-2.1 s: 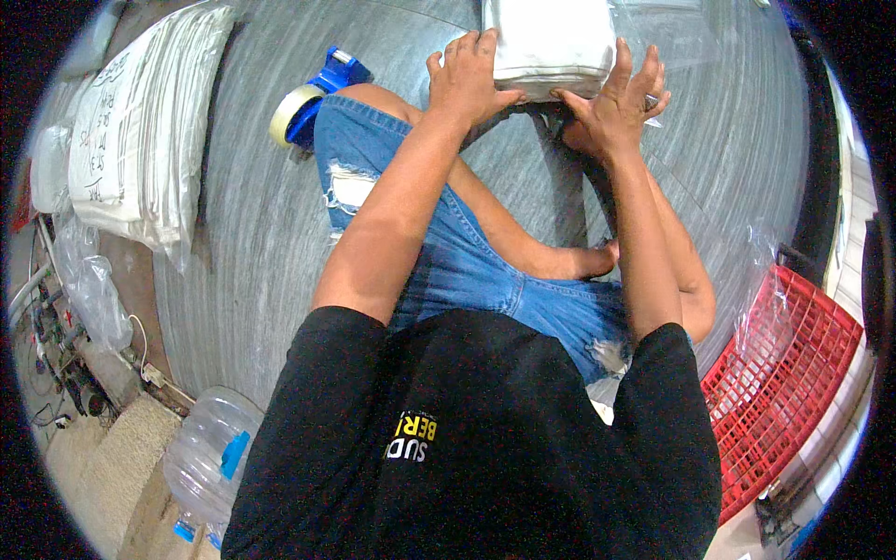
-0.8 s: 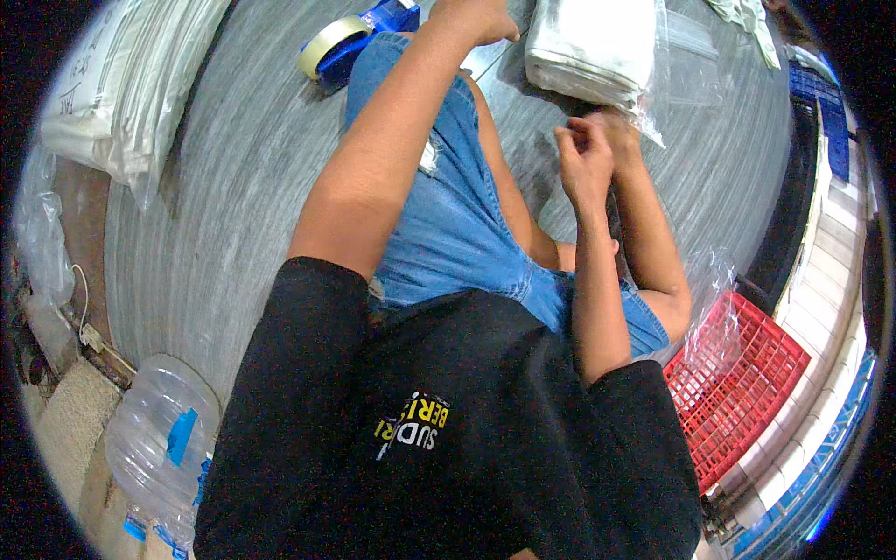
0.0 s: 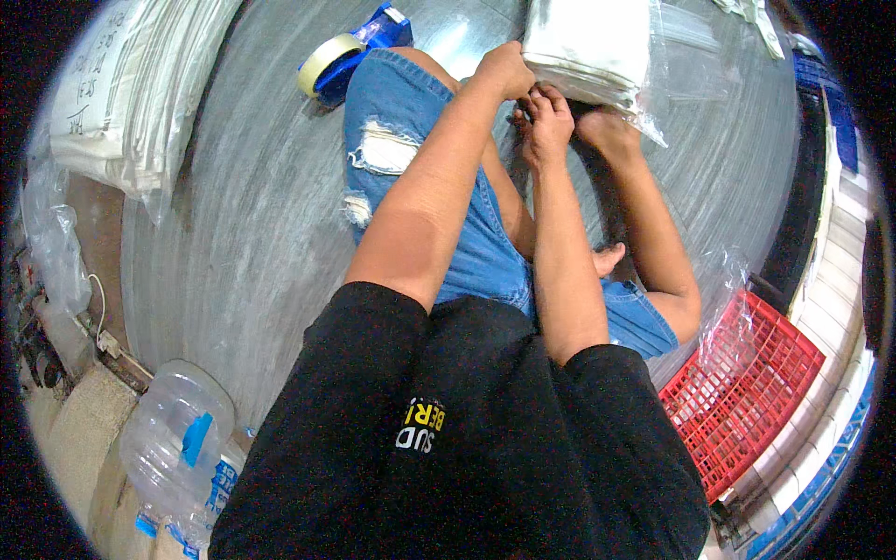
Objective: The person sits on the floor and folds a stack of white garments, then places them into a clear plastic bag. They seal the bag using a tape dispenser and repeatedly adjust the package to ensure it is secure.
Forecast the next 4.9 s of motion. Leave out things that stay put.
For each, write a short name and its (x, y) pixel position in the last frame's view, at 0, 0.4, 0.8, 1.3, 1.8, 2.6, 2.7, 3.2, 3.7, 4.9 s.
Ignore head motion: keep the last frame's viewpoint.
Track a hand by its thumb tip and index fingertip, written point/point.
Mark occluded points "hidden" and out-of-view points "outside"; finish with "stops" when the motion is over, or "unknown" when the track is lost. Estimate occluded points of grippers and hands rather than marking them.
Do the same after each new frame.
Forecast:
folded white garments in clear plastic bag: (589, 49) (582, 51) (582, 23) stops
strip of clear tape: hidden hidden hidden hidden hidden (445, 13) (429, 17) (444, 9) (514, 29) (535, 79)
left hand: (524, 72)/(517, 58) (520, 73)/(512, 55) (518, 54)/(500, 15) (346, 100)/(302, 54) (343, 99)/(317, 63) (346, 93)/(327, 58) (337, 106)/(314, 72) (340, 105)/(317, 67) (483, 18)/outside (534, 70)/(560, 48)
right hand: (533, 92)/(535, 84) (528, 85)/(528, 83) (539, 100)/(543, 112) (367, 30)/(357, 9) (391, 31)/(394, 31) (476, 6)/(475, 12) (458, 5)/(456, 10) (471, 22)/(473, 22) (522, 35)/(530, 45) (527, 96)/(541, 97)

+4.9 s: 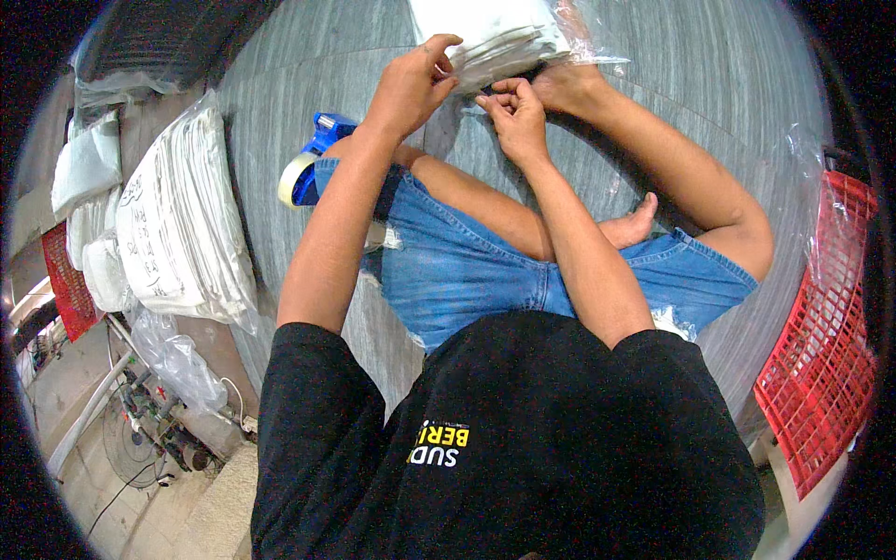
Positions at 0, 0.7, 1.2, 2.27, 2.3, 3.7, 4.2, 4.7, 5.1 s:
blue tape dispenser with tape roll: (314, 160) (314, 160) (314, 160) (314, 160) (314, 160) (319, 151) (322, 144) stops
strip of clear tape: hidden hidden hidden hidden hidden hidden hidden (344, 100) (396, 92)
left hand: (455, 79)/(459, 44) (433, 65)/(404, 34) (439, 67)/(415, 41) (443, 72)/(420, 47) (438, 70)/(416, 47) (321, 160)/(308, 145) (318, 151)/(311, 145) stops
right hand: (478, 99)/(494, 90) (491, 95)/(505, 95) (470, 92)/(471, 90) (487, 131)/(491, 120) (480, 131)/(483, 119) (343, 112)/(343, 114) (337, 109)/(342, 105) (347, 97)/(355, 95) (396, 90)/(408, 82)

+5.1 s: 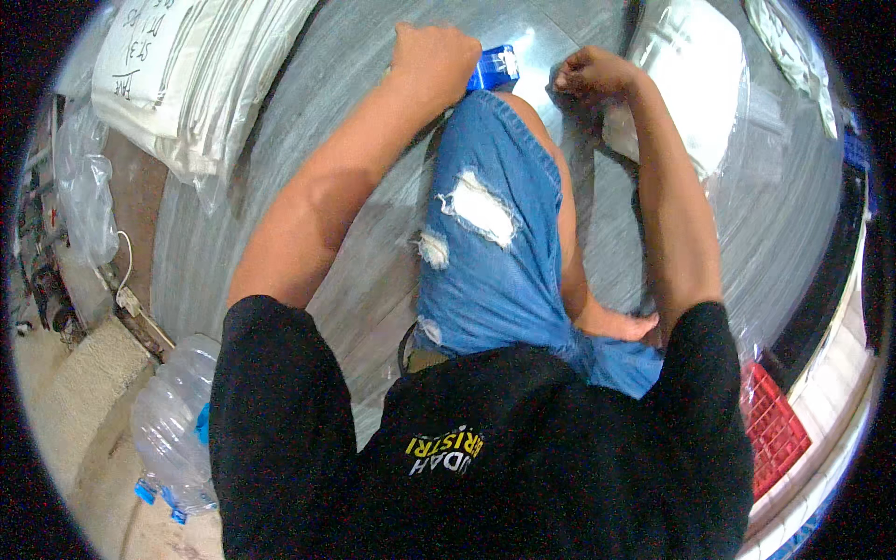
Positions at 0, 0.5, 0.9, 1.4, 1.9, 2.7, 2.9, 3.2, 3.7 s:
blue tape dispenser with tape roll: (476, 71) (445, 71) (445, 71) (445, 71) (445, 71) (445, 71) (445, 71) (445, 71) (459, 70)
strip of clear tape: (546, 80) (606, 80) (623, 128) (612, 123) (610, 121) (616, 115) (626, 120) hidden hidden
left hand: (450, 61)/(449, 51) (607, 79)/(591, 48) (620, 130)/(611, 121) (604, 119)/(596, 116) (602, 118)/(591, 115) (606, 113)/(593, 105) (590, 105)/(585, 97) (576, 77)/(561, 42) (446, 66)/(436, 46)
right hand: (551, 80)/(562, 82) (620, 81)/(611, 81) (623, 132)/(624, 131) (616, 131)/(638, 121) (615, 127)/(639, 117) (622, 122)/(655, 127) (631, 126)/(659, 129) (619, 129)/(630, 123) (477, 60)/(483, 62)

